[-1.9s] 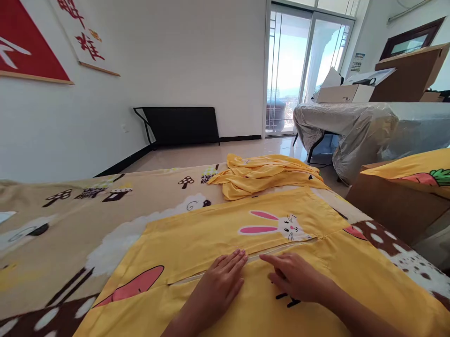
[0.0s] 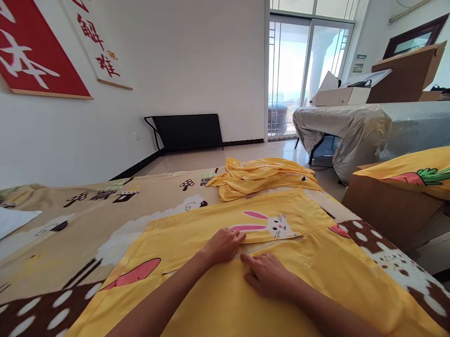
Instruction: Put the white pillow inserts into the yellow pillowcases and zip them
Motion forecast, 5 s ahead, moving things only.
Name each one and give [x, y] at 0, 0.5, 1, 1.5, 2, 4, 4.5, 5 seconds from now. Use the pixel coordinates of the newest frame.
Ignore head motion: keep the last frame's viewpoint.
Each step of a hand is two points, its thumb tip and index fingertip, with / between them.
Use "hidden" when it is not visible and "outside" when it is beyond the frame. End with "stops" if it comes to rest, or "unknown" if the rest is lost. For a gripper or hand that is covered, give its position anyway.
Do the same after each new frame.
yellow pillowcase with rabbit print: [239, 260] [240, 260] [245, 256] [244, 256] [241, 252] [219, 263] [221, 263] [215, 319]
left hand: [235, 246]/[241, 242] [238, 239]/[238, 241] [235, 220]/[231, 224] [235, 221]/[231, 222] [230, 217]/[227, 213] unknown
right hand: [249, 276]/[243, 265] [249, 275]/[247, 270] [246, 297]/[250, 298] [246, 310]/[248, 308] [234, 327]/[242, 320] [240, 284]/[245, 293] [243, 277]/[243, 282] [180, 200]/[204, 178]

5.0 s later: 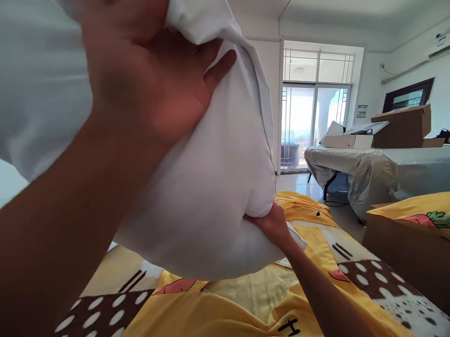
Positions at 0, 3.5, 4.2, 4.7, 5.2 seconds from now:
yellow pillowcase with rabbit print: [264, 295] [264, 295] [264, 295] [264, 295] [226, 322]
white pillow insert with dark label: [190, 168] [238, 268] [262, 256] [272, 234] [282, 248]
left hand: outside/[183, 2] [229, 277]/[236, 279] [266, 292]/[266, 257] [248, 263]/[250, 245] [235, 253]/[239, 253]
right hand: [242, 215]/[251, 203] [263, 242]/[233, 215] [247, 199]/[246, 200] [204, 234]/[222, 243] [254, 228]/[243, 215]

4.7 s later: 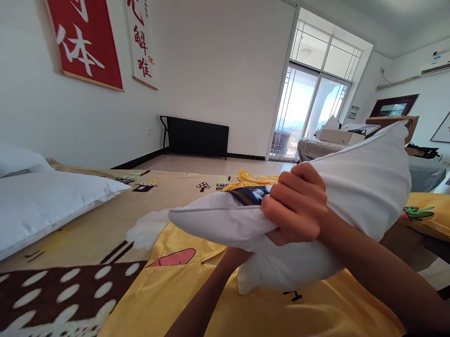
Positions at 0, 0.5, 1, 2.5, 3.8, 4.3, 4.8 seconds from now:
yellow pillowcase with rabbit print: [232, 290] [242, 291] hidden hidden [248, 304] stops
white pillow insert with dark label: [323, 211] [314, 226] [327, 222] [328, 234] [340, 244] [330, 228] [320, 214]
left hand: [263, 239]/[263, 222] [240, 230]/[243, 230] unknown
right hand: [262, 202]/[280, 215] [276, 205]/[265, 191] [269, 276]/[261, 241] [291, 212]/[286, 218] [286, 226]/[271, 215] [277, 240]/[269, 225] [257, 212]/[251, 209]

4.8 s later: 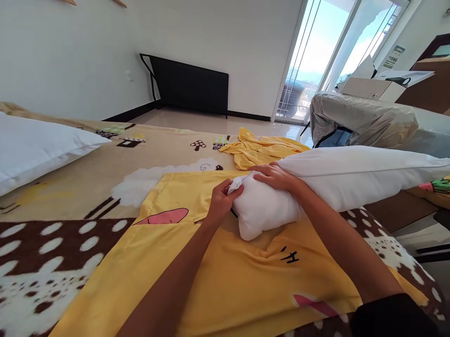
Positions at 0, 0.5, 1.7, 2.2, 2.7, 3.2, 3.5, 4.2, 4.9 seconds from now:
white pillow insert with dark label: [334, 183] [340, 200] [359, 196] [360, 196] [361, 197] [362, 196] [359, 197] [352, 199] [354, 197]
left hand: [245, 187]/[234, 193] [263, 197]/[256, 204] [273, 218]/[258, 227] [264, 216]/[268, 221] [263, 220]/[262, 221] [265, 217]/[263, 221] [262, 207]/[258, 215] [247, 207]/[250, 211] [259, 220]/[264, 222]
right hand: [254, 175]/[247, 171] [275, 215]/[263, 194] [342, 179]/[345, 197] [340, 179]/[343, 198] [341, 177]/[343, 195] [344, 176]/[346, 194] [331, 178]/[337, 195] [313, 186]/[325, 199] [328, 182]/[337, 199]

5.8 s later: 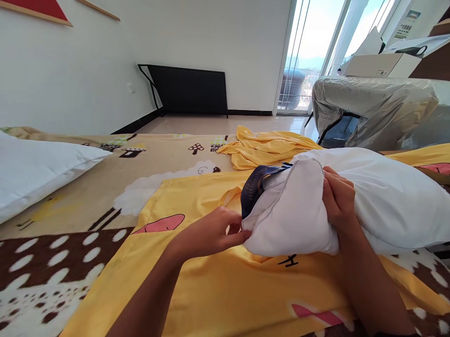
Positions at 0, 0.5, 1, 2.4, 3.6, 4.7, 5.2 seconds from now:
yellow pillowcase with rabbit print: [236, 270] [236, 270] [226, 273] [220, 269] [199, 280] [202, 291] [232, 286]
white pillow insert with dark label: [348, 199] [346, 201] [338, 206] [313, 201] [316, 214] [324, 212] [342, 207]
left hand: [248, 231]/[234, 242] [228, 213]/[220, 225] [284, 281]/[285, 258] [221, 215]/[221, 209] [214, 186]/[207, 198] [209, 194]/[214, 198] [222, 180]/[225, 184]
right hand: [319, 180]/[331, 198] [335, 181]/[348, 204] [318, 183]/[329, 204] [258, 187]/[270, 203] [215, 229]/[227, 239] [230, 195]/[241, 202] [229, 201]/[233, 205]

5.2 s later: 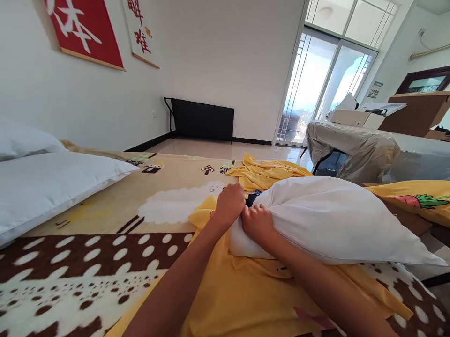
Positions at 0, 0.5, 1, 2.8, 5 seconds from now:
yellow pillowcase with rabbit print: [250, 276] [265, 277] [266, 286] [255, 289] hidden
white pillow insert with dark label: [330, 220] [334, 218] [336, 216] [349, 234] [352, 227]
left hand: [242, 195]/[242, 198] [264, 191]/[260, 189] [240, 234]/[232, 236] [251, 209]/[250, 213] unknown

